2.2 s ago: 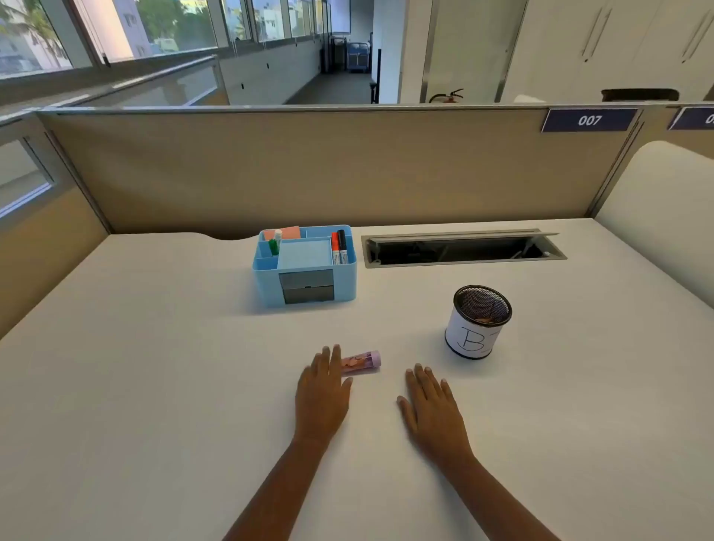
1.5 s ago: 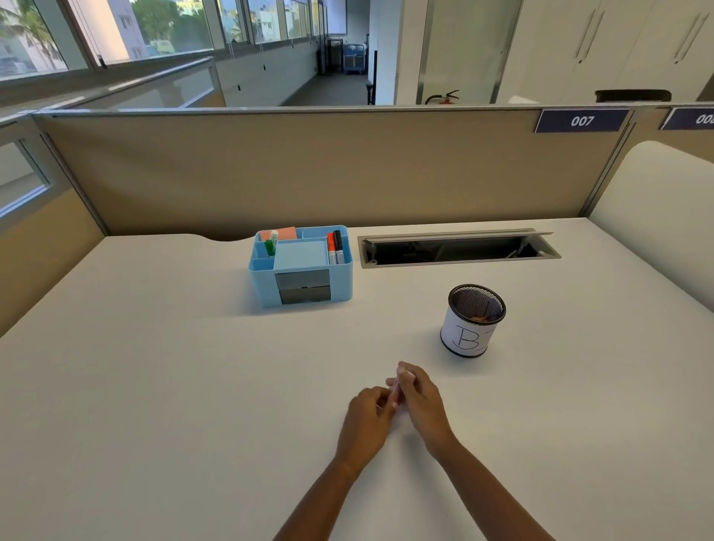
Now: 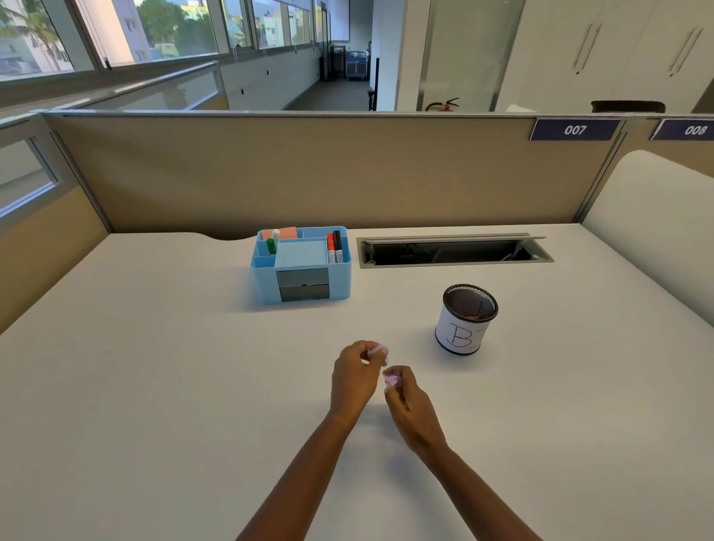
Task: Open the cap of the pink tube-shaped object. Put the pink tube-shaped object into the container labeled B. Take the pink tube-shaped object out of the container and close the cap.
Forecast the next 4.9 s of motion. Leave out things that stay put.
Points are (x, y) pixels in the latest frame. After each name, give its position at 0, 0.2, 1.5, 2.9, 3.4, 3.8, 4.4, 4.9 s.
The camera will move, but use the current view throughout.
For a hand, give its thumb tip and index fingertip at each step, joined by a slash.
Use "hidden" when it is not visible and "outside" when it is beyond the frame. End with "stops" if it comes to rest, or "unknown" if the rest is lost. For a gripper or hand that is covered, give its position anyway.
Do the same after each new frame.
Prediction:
pink translucent tube: (393, 380) (399, 379) (502, 296) (493, 299) (480, 283) (429, 303) (347, 318) (350, 335)
small lilac tube cap: (377, 352) (365, 352) (356, 371) (356, 371) (356, 371) (356, 371) (356, 371) (378, 356)
left hand: (380, 344)/(379, 345) (368, 348)/(359, 335) (467, 340)/(428, 307) (483, 327)/(441, 298) (477, 333)/(437, 300) (430, 318)/(413, 295) (355, 332)/(344, 323) (351, 347)/(339, 332)
right hand: (387, 382)/(383, 378) (392, 385)/(386, 373) (495, 298)/(497, 290) (490, 295)/(493, 281) (491, 284)/(492, 279) (443, 308)/(438, 305) (353, 367)/(358, 352) (371, 355)/(379, 347)

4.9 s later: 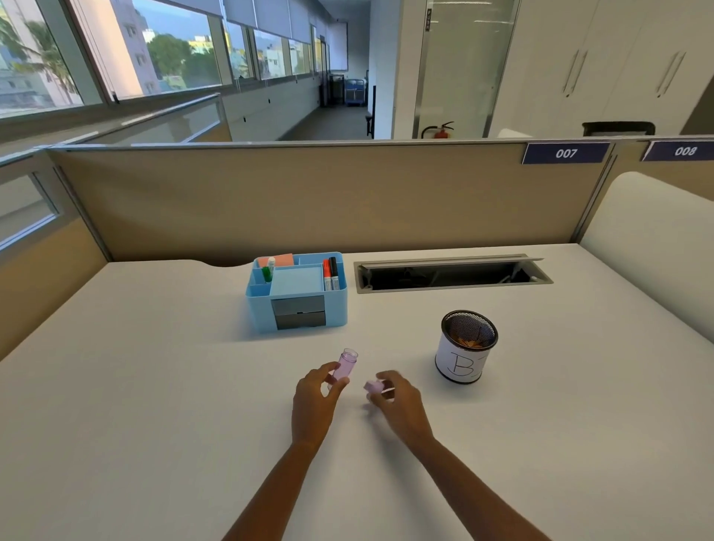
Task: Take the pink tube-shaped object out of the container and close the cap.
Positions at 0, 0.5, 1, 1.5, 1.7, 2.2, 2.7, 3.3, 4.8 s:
pink translucent tube: (345, 366) (359, 383) (360, 387) (361, 388) (361, 388) (365, 389) (371, 386) (375, 388) (360, 369)
small lilac tube cap: (375, 387) (383, 366) (380, 372) (378, 370) (377, 373) (380, 375) (376, 368) (370, 364) (343, 360)
left hand: (346, 379)/(334, 363) (360, 388)/(351, 369) (363, 391)/(355, 373) (365, 393)/(357, 371) (365, 393)/(355, 372) (367, 392)/(359, 374) (365, 391)/(366, 379) (370, 390)/(379, 383) (343, 376)/(334, 365)
right hand: (367, 386)/(375, 377) (376, 367)/(381, 358) (375, 374)/(379, 361) (374, 369)/(380, 361) (373, 373)/(373, 361) (378, 378)/(377, 363) (385, 364)/(375, 365) (361, 408)/(365, 351) (357, 374)/(358, 351)

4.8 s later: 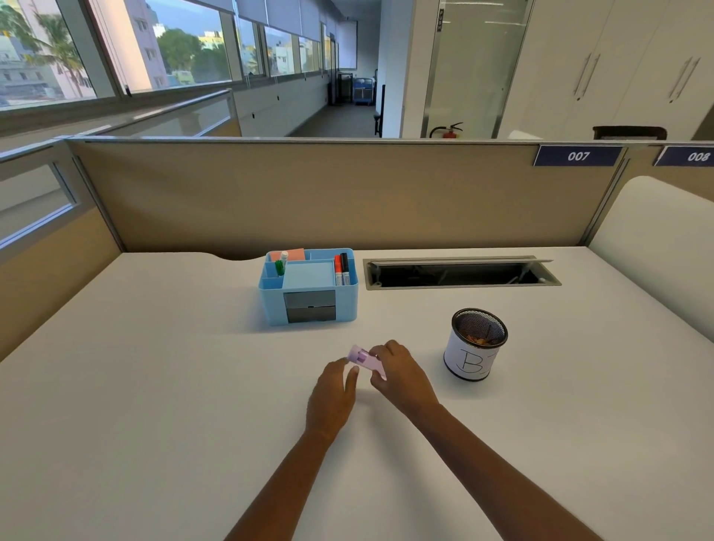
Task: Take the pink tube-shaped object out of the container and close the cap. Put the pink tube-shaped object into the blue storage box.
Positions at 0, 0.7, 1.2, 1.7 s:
pink translucent tube: (370, 363) (324, 279) (312, 280) (308, 282)
small lilac tube cap: (355, 354) (310, 279) (299, 281) (294, 282)
left hand: (354, 369)/(344, 359) (323, 351)/(306, 328) (314, 339)/(304, 346) (312, 350)/(302, 331)
right hand: (368, 368)/(369, 345) (325, 285)/(324, 269) (321, 289)/(312, 269) (315, 290)/(308, 265)

